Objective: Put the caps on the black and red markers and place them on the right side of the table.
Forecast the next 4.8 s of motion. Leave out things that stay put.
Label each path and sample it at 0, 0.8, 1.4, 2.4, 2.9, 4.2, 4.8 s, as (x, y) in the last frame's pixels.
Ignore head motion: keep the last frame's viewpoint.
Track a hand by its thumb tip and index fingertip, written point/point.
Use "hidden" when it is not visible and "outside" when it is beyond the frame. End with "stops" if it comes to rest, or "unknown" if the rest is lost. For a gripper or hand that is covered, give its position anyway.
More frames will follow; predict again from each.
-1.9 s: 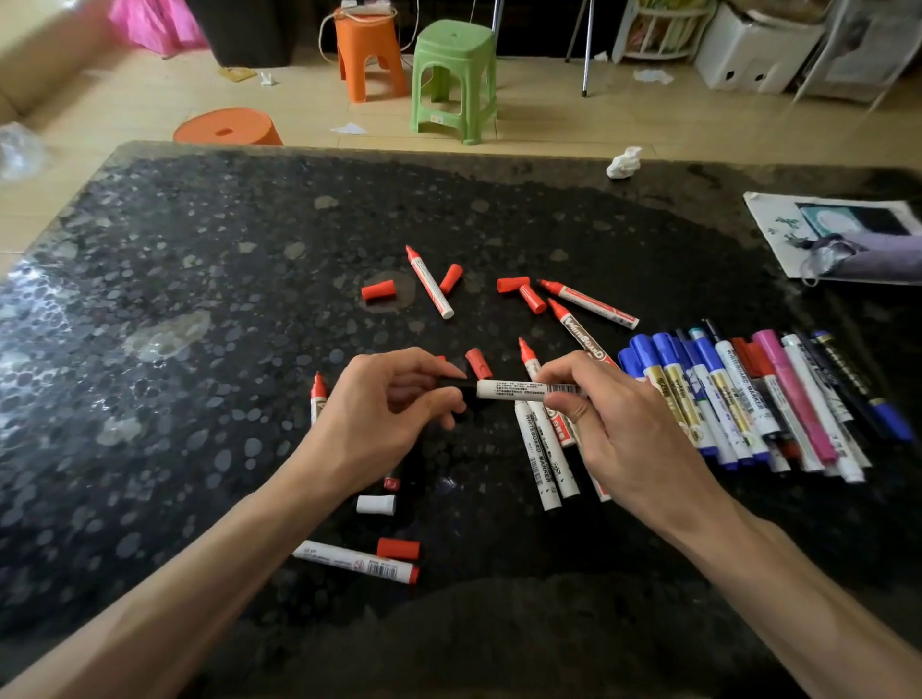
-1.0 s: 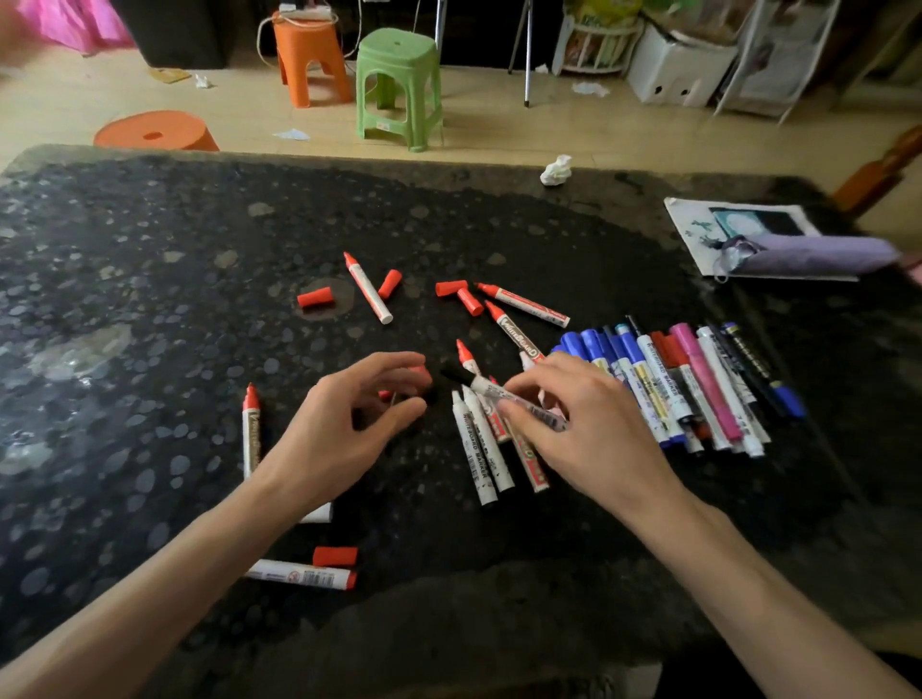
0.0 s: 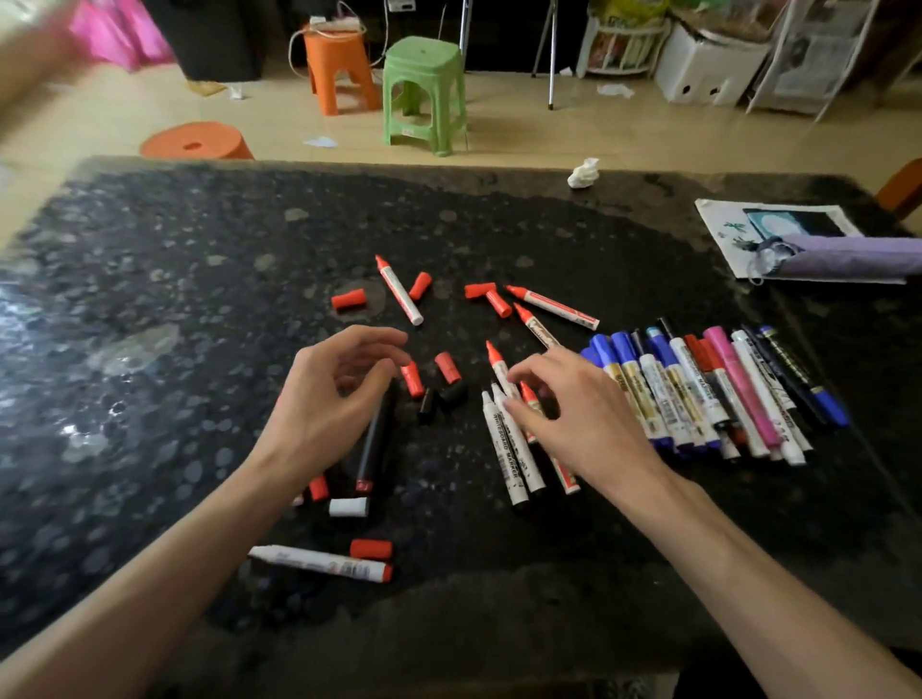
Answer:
white whiteboard marker with black print: (520, 441) (516, 427) (513, 417) (482, 384) (480, 390) (481, 392) (528, 399)
black marker cap: (452, 395) (423, 393) (402, 409) (403, 383) (400, 390) (406, 387) (492, 358)
left hand: (386, 366)/(405, 342) (412, 398)/(426, 396) (411, 380)/(401, 394) (399, 392)/(404, 381) (402, 399)/(405, 387) (406, 396)/(419, 389) (444, 410)/(455, 358)
right hand: (505, 400)/(507, 377) (418, 411)/(414, 390) (480, 458)/(508, 448) (506, 391)/(492, 377) (502, 394)/(488, 379) (480, 403)/(474, 375) (523, 412)/(527, 388)

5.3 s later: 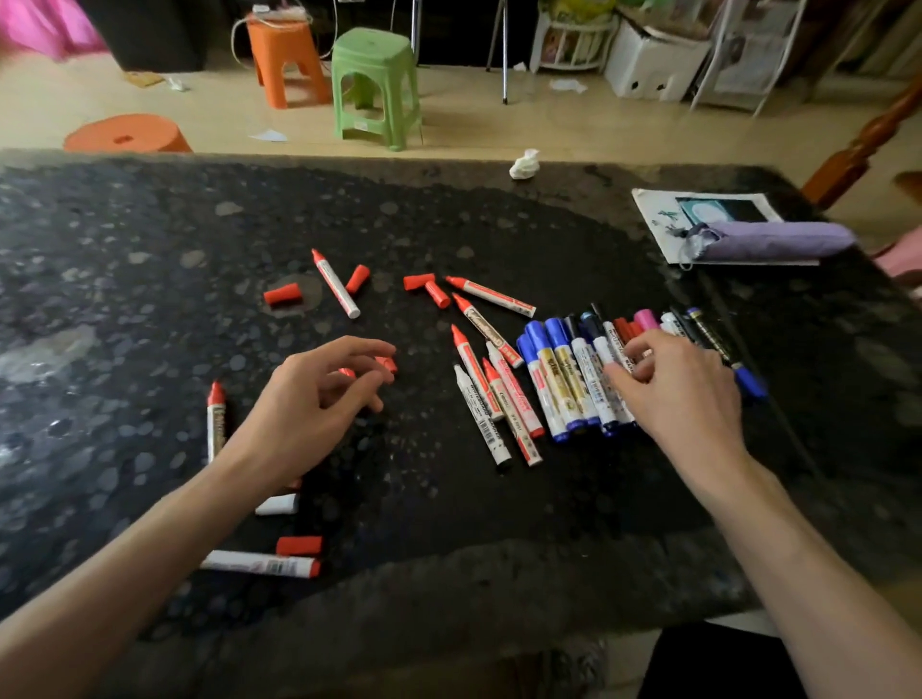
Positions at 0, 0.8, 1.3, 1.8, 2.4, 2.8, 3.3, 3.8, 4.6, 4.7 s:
white whiteboard marker with black print: (483, 417) (483, 417) (430, 400) (439, 379) (421, 377) (414, 389) (414, 399) (457, 395) (619, 350) (602, 350)
black marker cap: (344, 398) (344, 398) (345, 387) (346, 377) (351, 381) (354, 393) (355, 395) (394, 372) (601, 313) (583, 319)
left hand: (374, 377)/(393, 352) (278, 374)/(292, 355) (357, 430)/(373, 392) (351, 391)/(357, 372) (353, 392)/(367, 375) (341, 395)/(366, 385) (338, 396)/(367, 385) (375, 389)/(388, 347) (331, 384)/(301, 357) (328, 394)/(287, 370)
right hand: (608, 360)/(627, 344) (460, 426)/(487, 424) (441, 418)/(466, 415) (458, 391)/(451, 373) (450, 388)/(437, 366) (441, 397)/(423, 379) (438, 402)/(416, 377) (452, 399)/(453, 394) (607, 344)/(624, 335) (594, 342)/(610, 329)

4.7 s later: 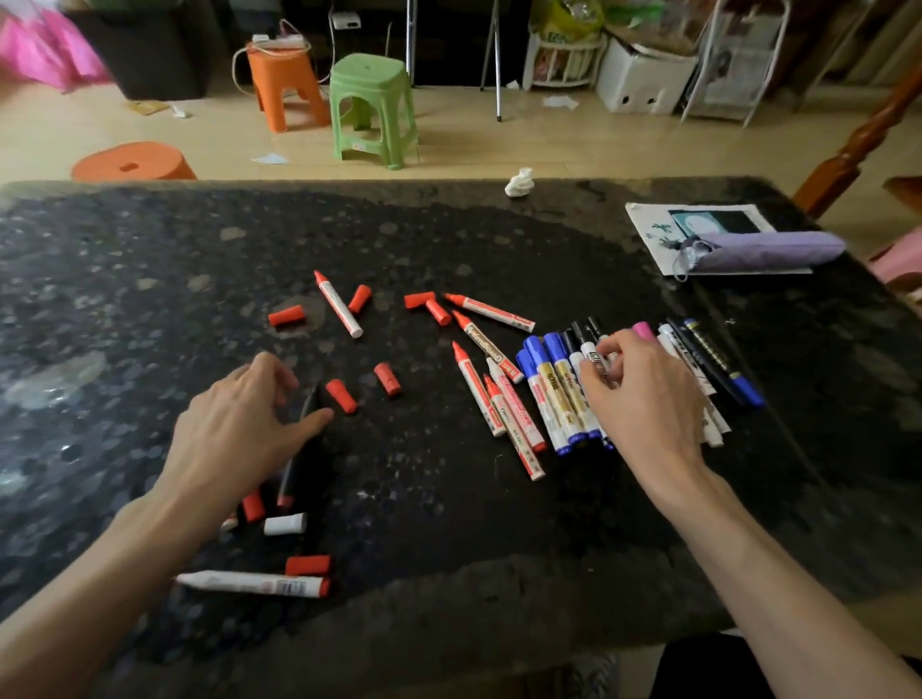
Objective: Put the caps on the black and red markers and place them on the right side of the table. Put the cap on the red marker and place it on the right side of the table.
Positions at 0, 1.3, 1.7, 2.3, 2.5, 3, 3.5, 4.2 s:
black-bodied marker with red end: (297, 450) (295, 387) (316, 385) (326, 391) (330, 393) (437, 389) (622, 372) (627, 387)
dull red marker cap: (388, 379) (418, 360) (415, 365) (403, 383) (407, 383) (499, 339) (603, 332) (595, 333)
left hand: (331, 414)/(290, 391) (315, 392)/(312, 376) (334, 395)/(334, 376) (339, 398)/(345, 382) (343, 398)/(352, 382) (417, 420)/(424, 380) (419, 409)/(434, 382) (298, 370)/(316, 350)
right hand: (590, 356)/(606, 343) (415, 377)/(406, 343) (413, 377)/(401, 349) (389, 393)/(378, 364) (390, 393)/(380, 367) (464, 365)/(450, 357) (604, 356)/(626, 353) (368, 495)/(374, 460)

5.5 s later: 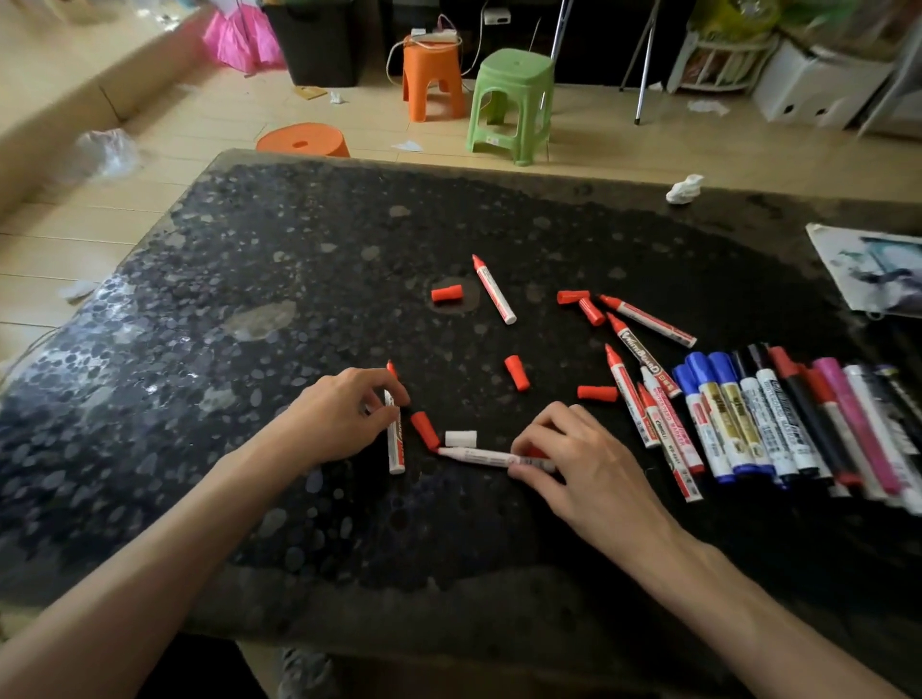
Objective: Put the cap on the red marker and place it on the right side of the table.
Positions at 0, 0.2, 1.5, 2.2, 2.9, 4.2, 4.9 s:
white marker with red tip and red end: (496, 458) (541, 429) (624, 395) (629, 407) (629, 403) (653, 413) (594, 378)
wide red marker cap: (596, 393) (596, 393) (596, 393) (596, 393) (596, 393) (596, 393) (554, 388)
red and white marker: (393, 421) (402, 419) (504, 376) (475, 385) hidden hidden hidden
white marker cap: (461, 438) (464, 407) (418, 327) stops
red marker cap: (425, 431) (425, 431) (425, 431) (425, 431) (559, 399) (531, 428) (529, 429)
left hand: (397, 406)/(407, 403) (419, 406)/(414, 402) (503, 384)/(516, 382) (480, 380)/(459, 365) (543, 413)/(546, 399) (530, 438)/(541, 417) (550, 401)/(561, 385)
right hand: (508, 468)/(513, 454) (552, 439)/(556, 427) (657, 405)/(639, 387) (651, 419)/(644, 400) (663, 409)/(647, 393) (649, 420)/(651, 406) (570, 384)/(558, 386)

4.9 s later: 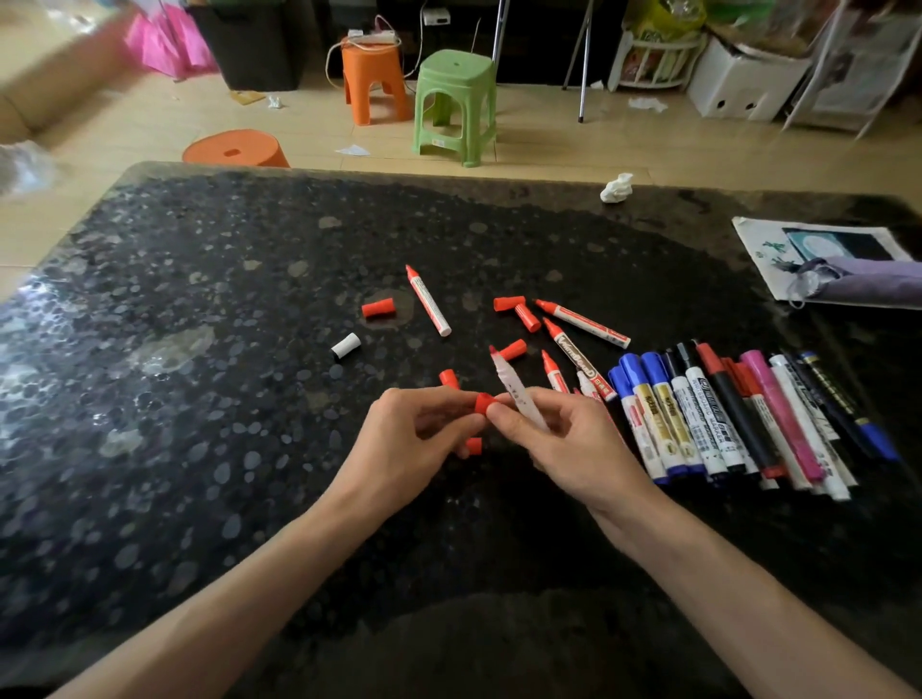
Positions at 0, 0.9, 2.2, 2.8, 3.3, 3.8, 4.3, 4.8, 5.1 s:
white marker with red tip and red end: (519, 392) (525, 404) (768, 393) (766, 408) (764, 420) stops
wide red marker cap: (483, 404) (471, 405) (752, 357) (750, 367) (748, 376) stops
white marker with pinkish-red label: hidden hidden (600, 419) (600, 419) (600, 419) (576, 395) (547, 404) stops
red marker cap: (449, 380) (449, 380) (449, 380) (449, 380) (449, 380) (449, 380) (437, 414) (410, 416) (403, 420)
left hand: (477, 419)/(488, 401) (469, 412)/(478, 397) (501, 415)/(520, 388) (523, 414)/(548, 393) (470, 388)/(498, 372) (411, 394)/(424, 370) (449, 421)/(456, 402) (445, 437)/(428, 396) (427, 447)/(412, 404)
right hand: (493, 401)/(482, 403) (530, 409)/(519, 387) (761, 385)/(776, 387) (722, 387)/(724, 382) (597, 399)/(612, 405) (565, 386)/(579, 394) (539, 404)/(550, 407) stops

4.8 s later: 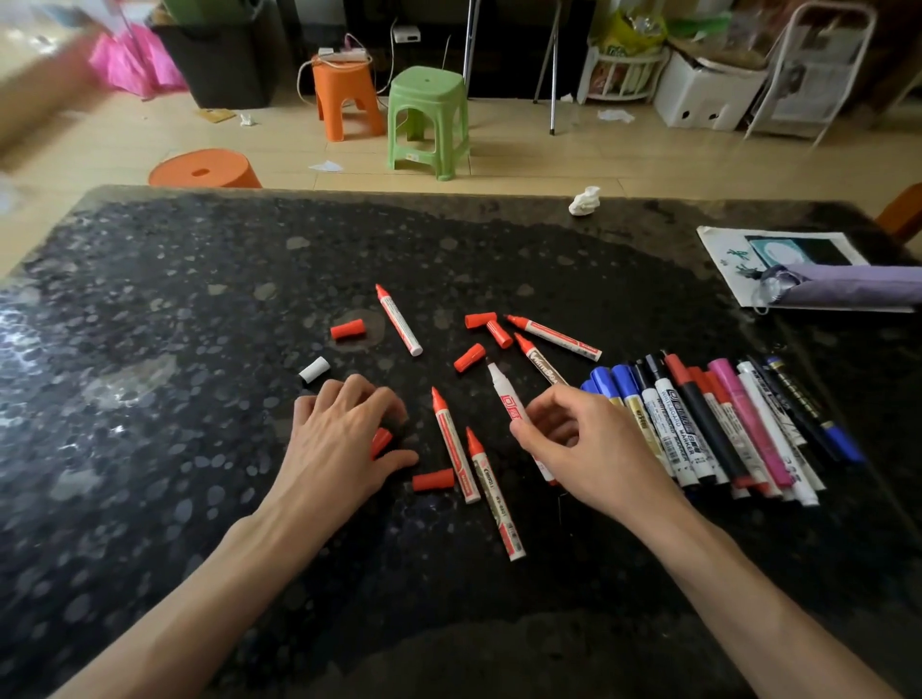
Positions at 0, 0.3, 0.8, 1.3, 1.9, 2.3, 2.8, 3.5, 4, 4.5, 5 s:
white marker with pinkish-red label: (519, 418) (518, 418) (511, 421) (505, 396) (486, 419) (507, 433) (526, 444) (526, 444) (509, 429) (498, 438) (547, 414)
red marker cap: (434, 480) (434, 480) (434, 480) (434, 480) (434, 480) (434, 480) (434, 480) (434, 473) (435, 427) (443, 435) (421, 422)
red marker cap: (380, 441) (373, 447) (385, 448) (405, 403) (427, 418) (444, 424) (394, 442) (407, 460) (407, 460) hidden hidden
left hand: (417, 461)/(398, 419) (399, 472)/(382, 429) (392, 458)/(373, 440) (403, 415)/(408, 402) (424, 417)/(438, 412) (446, 432)/(455, 418) (408, 448)/(407, 429) (438, 485)/(429, 464) (432, 436)/(430, 423) (443, 439)/(452, 429) (422, 426)/(418, 415)
right hand: (511, 419)/(522, 421) (511, 419)/(521, 421) (506, 424)/(515, 422) (513, 403)/(498, 391) (490, 421)/(475, 409) (483, 439)/(474, 426) (497, 453)/(506, 441) (496, 439)/(501, 440) (498, 437)/(482, 406) (481, 436)/(473, 423) (535, 408)/(536, 400)

